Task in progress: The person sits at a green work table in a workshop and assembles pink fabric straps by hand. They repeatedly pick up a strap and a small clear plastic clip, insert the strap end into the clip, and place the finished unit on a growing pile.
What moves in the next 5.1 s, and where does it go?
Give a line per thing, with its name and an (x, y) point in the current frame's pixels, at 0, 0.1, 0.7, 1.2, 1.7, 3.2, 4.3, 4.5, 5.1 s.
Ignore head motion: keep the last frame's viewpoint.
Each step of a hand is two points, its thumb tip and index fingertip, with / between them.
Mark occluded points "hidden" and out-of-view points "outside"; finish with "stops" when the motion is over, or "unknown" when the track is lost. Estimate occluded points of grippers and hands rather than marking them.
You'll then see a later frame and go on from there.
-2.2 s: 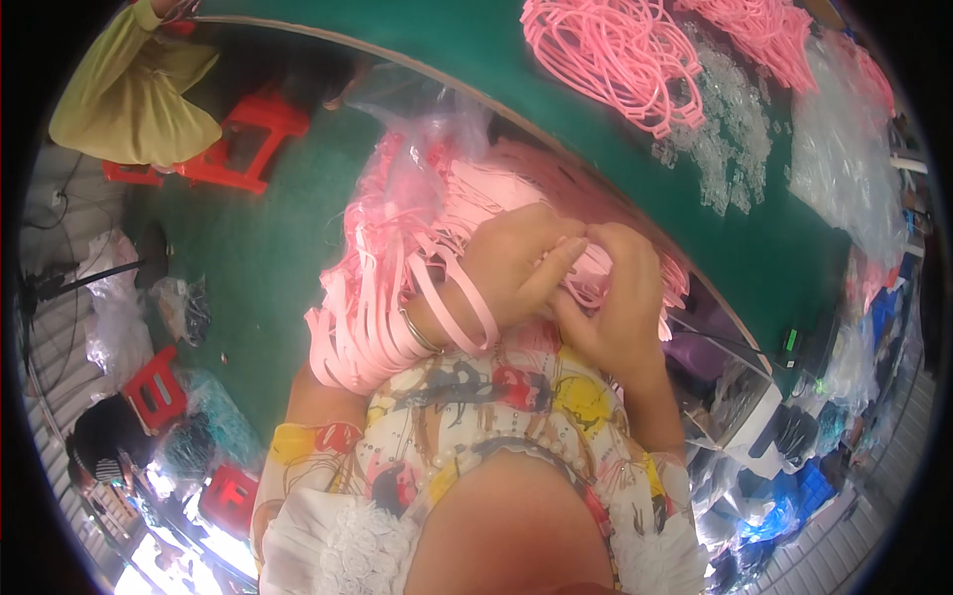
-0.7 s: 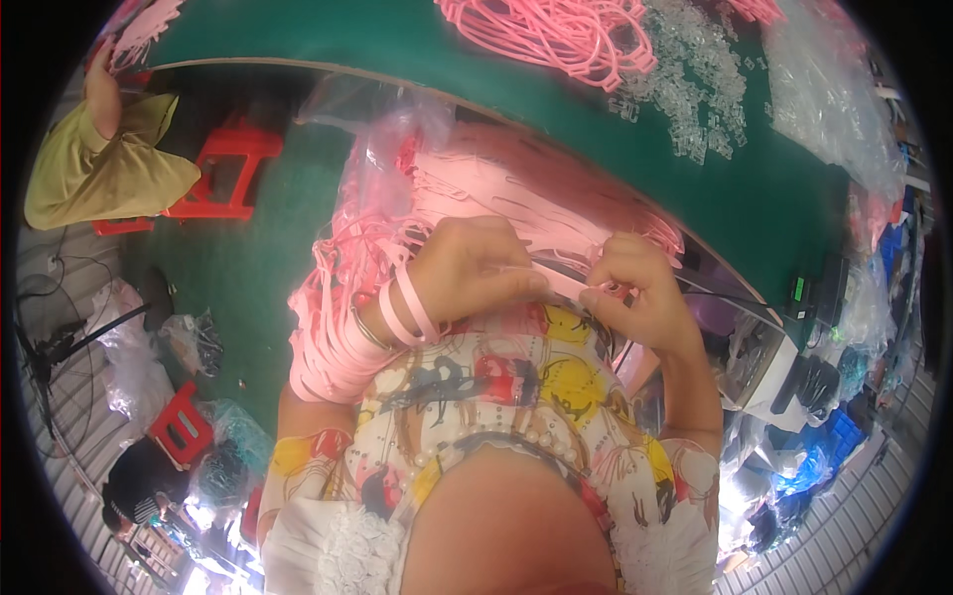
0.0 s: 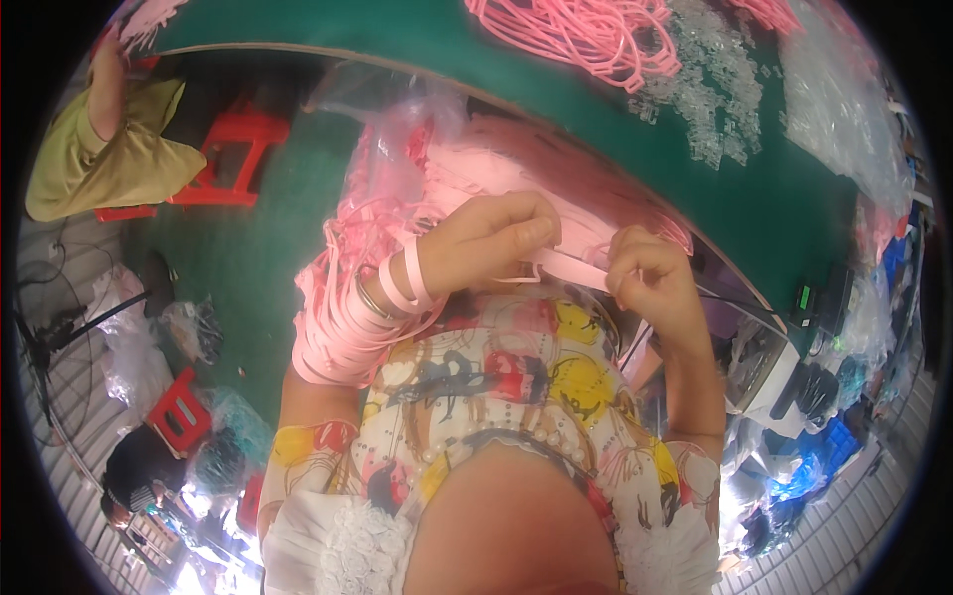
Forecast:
pink flat strap: (572, 269) (578, 271) (591, 274) (588, 272) (590, 272) (583, 291) (581, 285) (577, 279) (603, 298)
small clear plastic clip: hidden hidden hidden hidden (635, 114) (603, 275) (581, 276) hidden hidden
left hand: (550, 231)/(553, 246) (560, 239)/(560, 248) (617, 119)/(615, 100) (618, 120)/(624, 103) (620, 126)/(629, 113) (586, 271)/(596, 263) (573, 291)/(571, 295) (568, 279)/(567, 290) (597, 293)/(580, 310)
right hand: (612, 286)/(613, 289) (614, 288)/(615, 291) (623, 293)/(623, 298) (619, 288)/(620, 291) (622, 288)/(620, 294) (612, 287)/(618, 290) (595, 285)/(597, 287) (592, 279)/(594, 279) (601, 281)/(610, 273)

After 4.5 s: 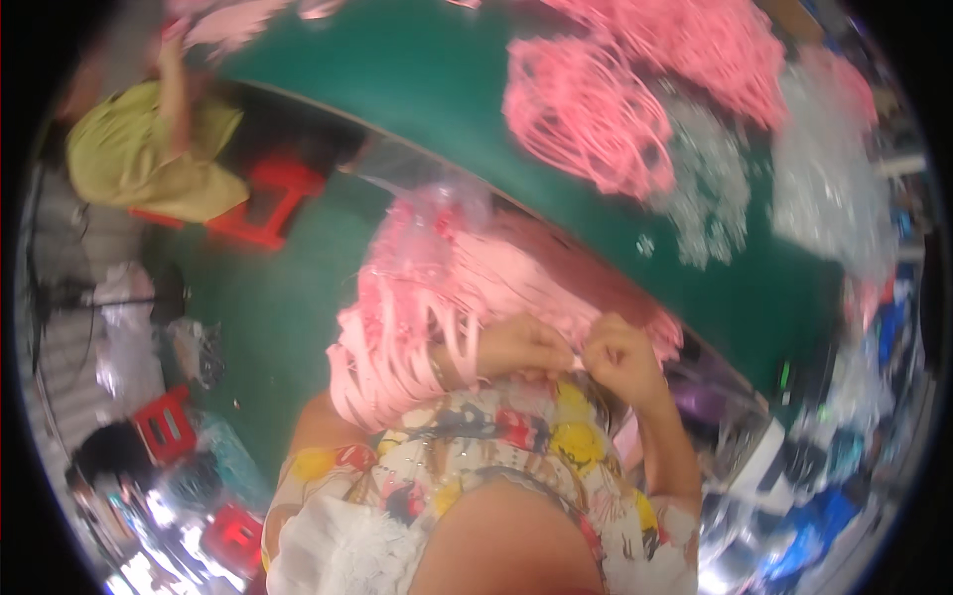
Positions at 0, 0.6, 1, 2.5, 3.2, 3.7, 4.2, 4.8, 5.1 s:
pink flat strap: (576, 361) (596, 378) (593, 355) (587, 331) (600, 327) (560, 370) (576, 339) (464, 270) (474, 295)
pink goggle frame: hidden hidden hidden hidden hidden hidden (512, 384) (449, 322) hidden
left hand: (568, 361)/(567, 371) (591, 374)/(576, 387) (594, 343)/(583, 359) (575, 328)/(578, 339) (570, 328)/(573, 314) (565, 356)/(564, 367) (556, 336)/(568, 321) (464, 247)/(492, 226) (588, 325)/(618, 311)
right hand: (589, 363)/(590, 362) (595, 364)/(604, 358) (604, 348)/(611, 346) (575, 350)/(584, 320) (580, 330)/(582, 318) (572, 376)/(569, 363) (586, 343)/(577, 331) (465, 328)/(463, 335) (389, 357)/(411, 349)

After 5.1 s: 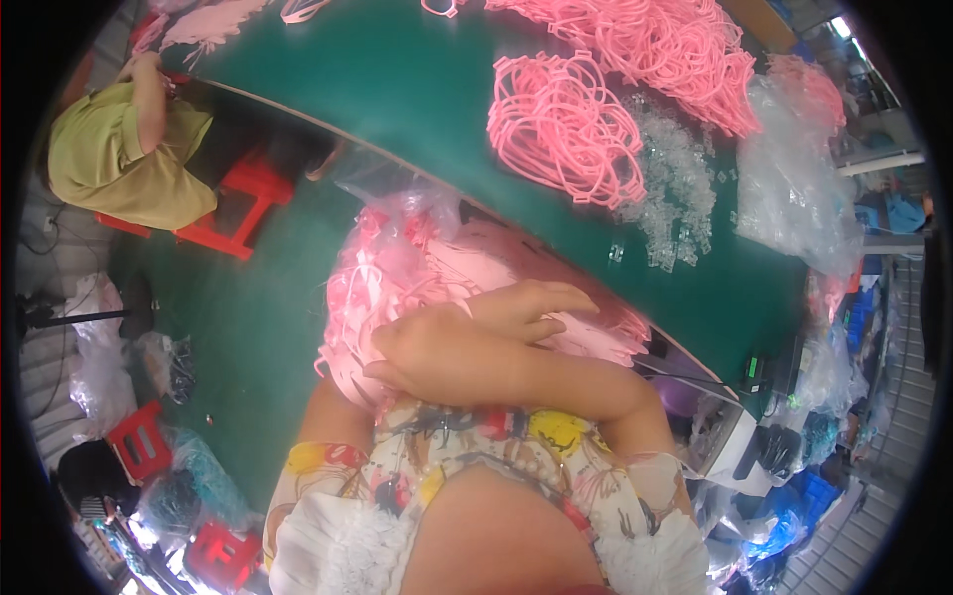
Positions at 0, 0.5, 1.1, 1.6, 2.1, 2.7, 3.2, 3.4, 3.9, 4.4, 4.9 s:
pink flat strap: (457, 303) (469, 336) (450, 336) hidden hidden hidden hidden hidden hidden hidden hidden
pink goggle frame: hidden (593, 167) (571, 207) (486, 366) (531, 347) (571, 381) (546, 357) (534, 356) (520, 355) (526, 363) (517, 352)
pink flat strap: hidden hidden hidden hidden hidden (597, 370) (585, 356) (565, 344) (548, 342) (547, 341) (549, 331)
left hand: (567, 328)/(594, 315) (568, 323)/(585, 309) (546, 279)/(573, 263) (502, 342)/(514, 326) (532, 349)/(540, 339) (567, 378)/(574, 372) (545, 350)/(554, 348) (530, 336)/(541, 338) (521, 329)/(530, 334) (528, 337)/(536, 341) (525, 323)/(532, 324)
right hand: (379, 365)/(399, 357) (616, 176)/(624, 178) (604, 230)/(612, 235) (597, 347)/(600, 339) (605, 364)/(609, 356) (591, 379)/(597, 363) (601, 385)/(592, 380) (578, 351)/(569, 352) (558, 342)/(546, 346) (555, 339)/(551, 339) (566, 329)/(568, 324)

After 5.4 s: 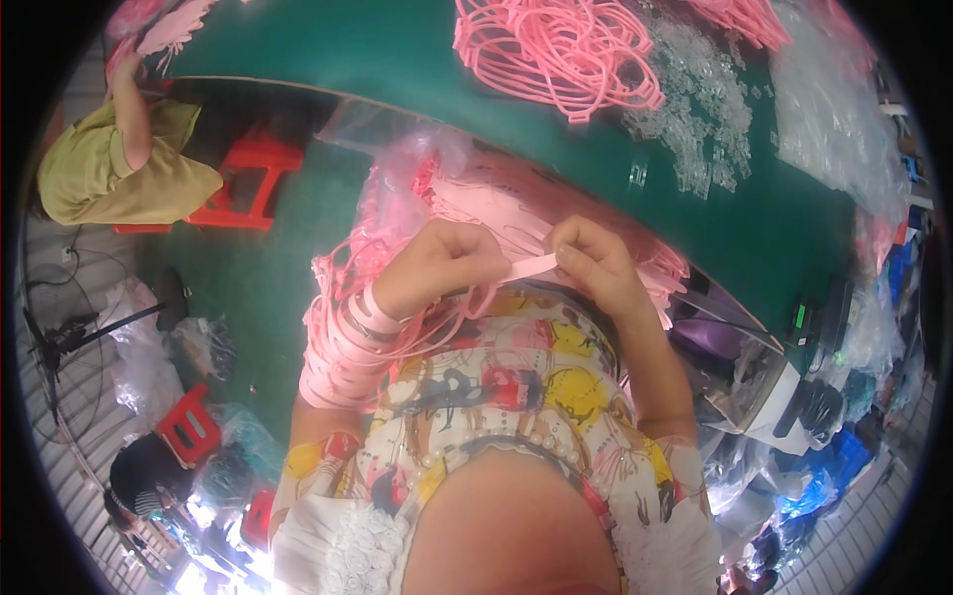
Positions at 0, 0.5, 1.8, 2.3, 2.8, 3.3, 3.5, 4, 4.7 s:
pink goggle frame: (465, 308) (455, 313) hidden hidden hidden hidden hidden (468, 328) hidden
pink flat strap: (529, 268) (543, 270) (558, 282) (534, 292) (527, 302) (537, 294) (540, 289) (551, 265) (525, 280)
small clear plastic clip: (637, 174) (637, 174) (546, 280) (535, 284) (526, 289) (536, 288) (544, 281) (552, 258) (533, 275)
left hand: (499, 267)/(507, 275) (501, 285)/(500, 293) (536, 292)/(529, 298) (516, 297)/(516, 302) (507, 302)/(510, 308) (520, 299)/(534, 280) (532, 299)/(539, 275) (539, 270)/(548, 262) (538, 297)/(522, 279)
right hand: (558, 252)/(555, 260) (577, 249)/(561, 244) (580, 254)/(581, 240) (540, 278)/(532, 264) (539, 296)/(530, 287) (552, 296)/(545, 291) (558, 289)/(552, 293) (565, 251)/(564, 247) (546, 280)/(548, 274)

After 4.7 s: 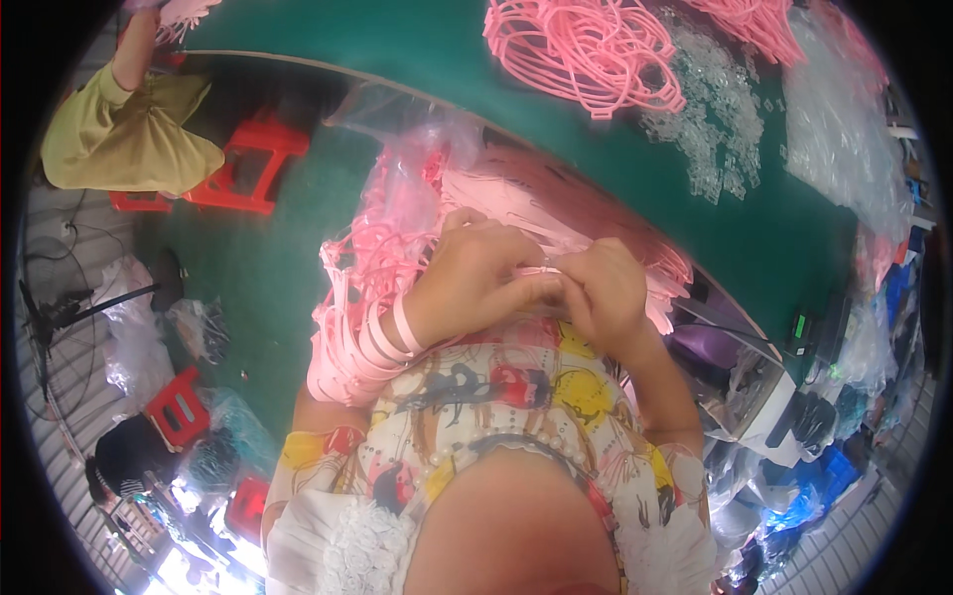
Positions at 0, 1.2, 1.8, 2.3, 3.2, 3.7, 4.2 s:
pink goggle frame: hidden (487, 314) (465, 327) (641, 244) (593, 235) (618, 265) (591, 274)
pink flat strap: (539, 272) (560, 265) (579, 260) (568, 268) (533, 211) (570, 232) (583, 242)
small clear plastic clip: (545, 269) (545, 268) (553, 298) (560, 323) hidden hidden hidden
left hand: (551, 290)/(535, 271) (532, 272)/(535, 285) (553, 240)/(547, 231) (486, 199)/(520, 197) (549, 215)/(566, 240) (583, 239)/(596, 232) (574, 250)/(597, 217)
right hand: (559, 274)/(563, 267) (556, 270)/(557, 273) (561, 275)/(554, 271) (751, 325)/(720, 312) (595, 292)/(637, 225) (594, 312)/(643, 231) (575, 319)/(613, 233)

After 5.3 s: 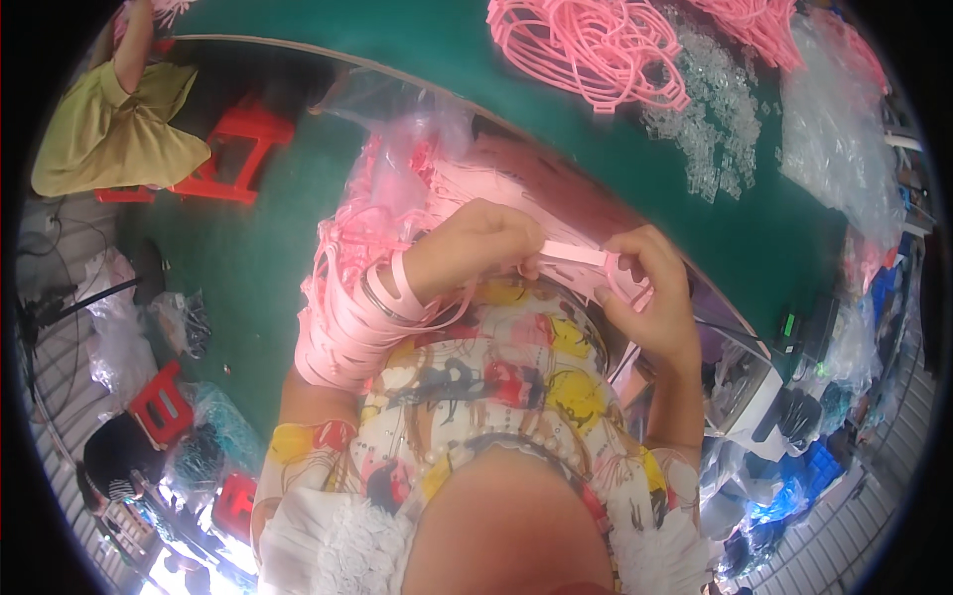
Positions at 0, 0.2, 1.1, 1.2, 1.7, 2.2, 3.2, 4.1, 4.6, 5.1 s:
pink goggle frame: (625, 280) (623, 280) (647, 301) hidden hidden hidden hidden hidden hidden hidden
pink flat strap: (573, 253) (575, 260) (606, 286) (609, 287) (607, 287) (592, 285) (609, 284) (600, 299) (593, 307) (597, 292)
small clear plastic clip: hidden hidden hidden hidden hidden hidden (655, 195) (620, 282) (610, 286) (602, 289)
left hand: (537, 244)/(537, 264) (538, 259)/(537, 275) (600, 249)/(585, 268) (609, 243)/(593, 262) (634, 158)/(653, 137) (637, 127)/(638, 121) (649, 191)/(648, 184) (600, 284)/(612, 274) (581, 295)/(608, 293) (591, 296)/(592, 285)
right hand: (605, 291)/(612, 250) (601, 292)/(603, 254) (629, 304)/(634, 307) (631, 307)/(635, 310) (626, 307)/(632, 310) (603, 302)/(607, 303) (629, 301)/(634, 301) (623, 300)/(628, 302) (616, 300)/(616, 303) (611, 295)/(612, 296)

